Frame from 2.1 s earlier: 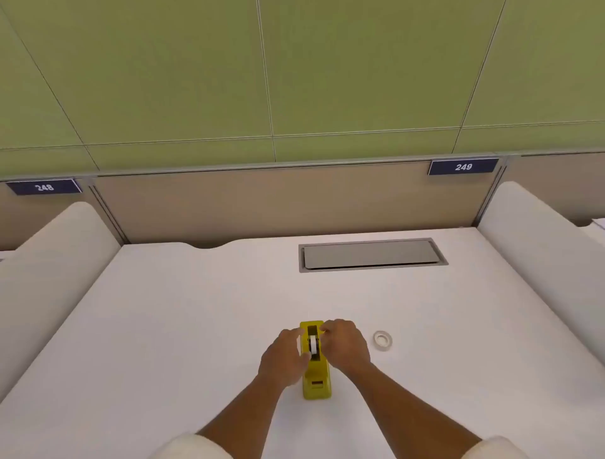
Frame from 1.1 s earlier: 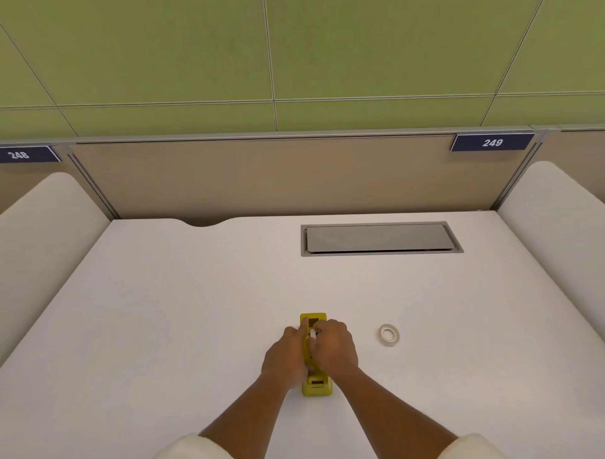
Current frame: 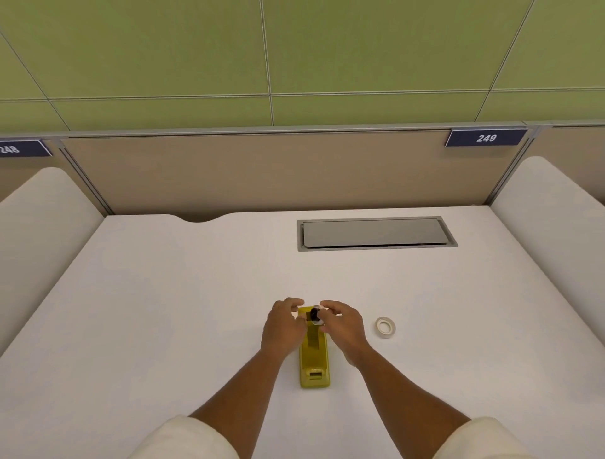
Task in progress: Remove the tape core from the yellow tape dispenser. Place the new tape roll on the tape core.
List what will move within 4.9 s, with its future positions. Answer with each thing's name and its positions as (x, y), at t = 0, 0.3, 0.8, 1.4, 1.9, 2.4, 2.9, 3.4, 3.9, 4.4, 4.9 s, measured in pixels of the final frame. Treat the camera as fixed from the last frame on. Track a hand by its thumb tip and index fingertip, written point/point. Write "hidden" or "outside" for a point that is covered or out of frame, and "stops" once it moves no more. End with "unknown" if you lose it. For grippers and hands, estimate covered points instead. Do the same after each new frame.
black tape core: (315, 313) (316, 311) (323, 312) (326, 320) (333, 325) (361, 321) (365, 323) (359, 322) (362, 319) (361, 306) (367, 303)
white tape roll: (318, 314) (318, 309) (321, 312) (328, 319) (362, 324) (414, 334) (421, 339) stops
clear tape roll: (385, 326) (385, 326) (385, 326) (385, 326) (385, 326) (385, 326) (385, 326) (382, 326) (377, 319) (371, 307) (371, 304)
left hand: (301, 313)/(303, 301) (315, 307)/(316, 304) (319, 308)/(317, 303) (322, 322)/(325, 318) (327, 320)/(337, 327) (360, 320)/(366, 319) (368, 323)/(367, 318) (359, 323)/(358, 318) (364, 320)/(357, 314) (364, 307)/(356, 299) (372, 309)/(369, 298)
right hand: (322, 312)/(320, 304) (316, 314)/(319, 303) (316, 316)/(321, 301) (325, 331)/(329, 313) (353, 329)/(361, 315) (413, 342)/(416, 333) (416, 346)/(418, 331) (383, 337)/(382, 312) (374, 322)/(380, 307) (375, 304)/(367, 298) (374, 300)/(366, 295)

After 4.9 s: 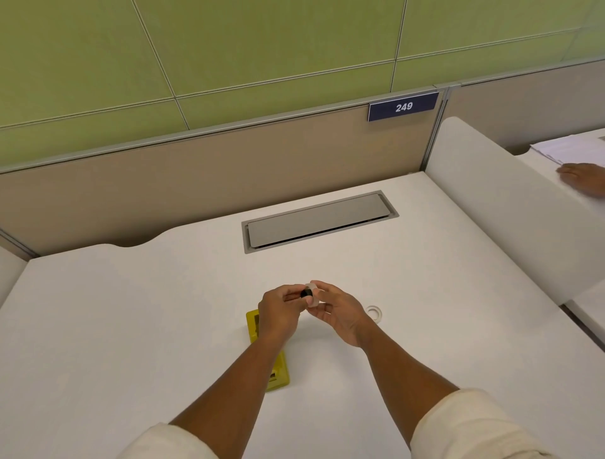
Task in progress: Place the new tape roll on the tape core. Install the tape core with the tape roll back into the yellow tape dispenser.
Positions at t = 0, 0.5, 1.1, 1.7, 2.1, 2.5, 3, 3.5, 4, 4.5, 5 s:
black tape core: (306, 293) (305, 293) (294, 296) (294, 297) (292, 299) (286, 302) (270, 308) (255, 327) stops
clear tape roll: (312, 293) (307, 292) (297, 294) (291, 299) (288, 301) (289, 302) (271, 307) (258, 326) stops
left hand: (313, 299)/(309, 288) (308, 293)/(300, 288) (289, 290)/(296, 292) (290, 289)/(296, 297) (283, 288)/(291, 292) (282, 305)/(285, 297) (269, 313)/(271, 304) (252, 333)/(255, 322) (255, 336)/(250, 323) (263, 342)/(259, 322) (260, 342)/(261, 325)
right hand: (313, 289)/(308, 285) (311, 289)/(305, 292) (298, 299)/(298, 291) (288, 300)/(289, 291) (286, 306)/(286, 289) (290, 307)/(287, 296) (269, 311)/(270, 300) (255, 332)/(251, 324) (255, 331)/(255, 325) (260, 333)/(258, 325) (260, 336)/(256, 331)

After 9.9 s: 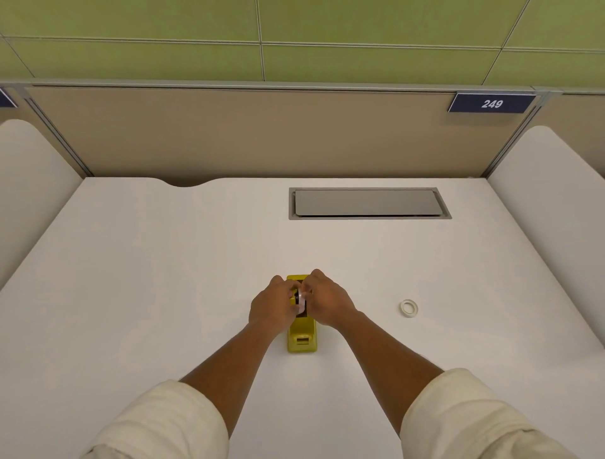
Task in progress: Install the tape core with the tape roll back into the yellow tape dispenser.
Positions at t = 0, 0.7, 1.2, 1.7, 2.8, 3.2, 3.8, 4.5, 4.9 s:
black tape core: (298, 299) (298, 298) (298, 298) (298, 298) (298, 299) (298, 300) (301, 294) (303, 284) (300, 285)
clear tape roll: (302, 301) (302, 300) (302, 299) (302, 298) (302, 300) (303, 301) (303, 294) (299, 281) (302, 286)
left hand: (301, 301)/(299, 287) (301, 299)/(299, 289) (304, 301)/(301, 285) (308, 308)/(299, 281) (300, 312)/(297, 280) (294, 307)/(293, 286) (299, 311)/(294, 284) (302, 293)/(299, 274) (298, 287)/(300, 274)
right hand: (306, 295)/(305, 294) (302, 301)/(306, 291) (311, 300)/(310, 300) (312, 287)/(306, 285) (302, 308)/(289, 280) (301, 307)/(297, 290) (295, 310)/(293, 292) (297, 276)/(308, 285) (297, 274)/(303, 285)

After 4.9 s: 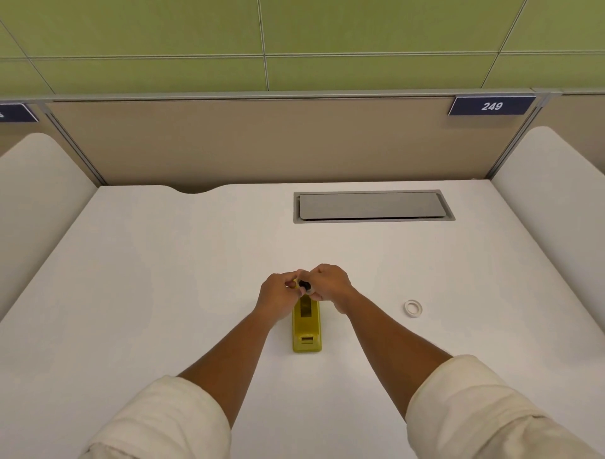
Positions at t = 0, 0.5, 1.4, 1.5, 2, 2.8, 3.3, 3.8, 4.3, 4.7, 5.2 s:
black tape core: (304, 285) (304, 292) (303, 296) stops
clear tape roll: (306, 286) (307, 293) stops
left hand: (302, 287)/(304, 275) (298, 295)/(296, 281) (309, 306)/(309, 289) (308, 306)/(303, 280) (310, 305)/(305, 284) (307, 302)/(304, 285) (307, 308)/(305, 281) (309, 310)/(305, 286) (309, 300)/(303, 281) stops
right hand: (301, 275)/(307, 285) (303, 282)/(311, 287) (304, 285)/(314, 291) (303, 285)/(314, 291) (304, 286)/(316, 292) (304, 291)/(309, 293) (310, 292)/(313, 292) (314, 304)/(299, 296) (311, 298)/(308, 300) (311, 301)/(303, 293) (307, 301)/(303, 297)

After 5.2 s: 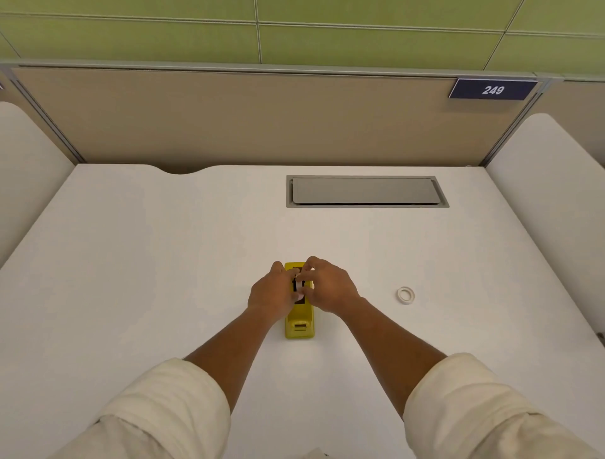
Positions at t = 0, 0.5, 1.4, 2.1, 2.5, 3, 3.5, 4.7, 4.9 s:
left hand: (300, 290)/(298, 271) (302, 290)/(295, 271) (301, 289)/(296, 277) (303, 296)/(298, 275) (304, 293)/(301, 273) (305, 292)/(298, 269) (304, 297)/(298, 273) (296, 309)/(292, 273) (294, 308)/(288, 276)
right hand: (301, 288)/(297, 283) (305, 283)/(303, 286) (306, 287)/(304, 282) (306, 282)/(304, 282) (306, 275)/(304, 274) (311, 278)/(300, 279) (310, 284)/(298, 283) (310, 322)/(306, 314) (310, 328)/(307, 320)

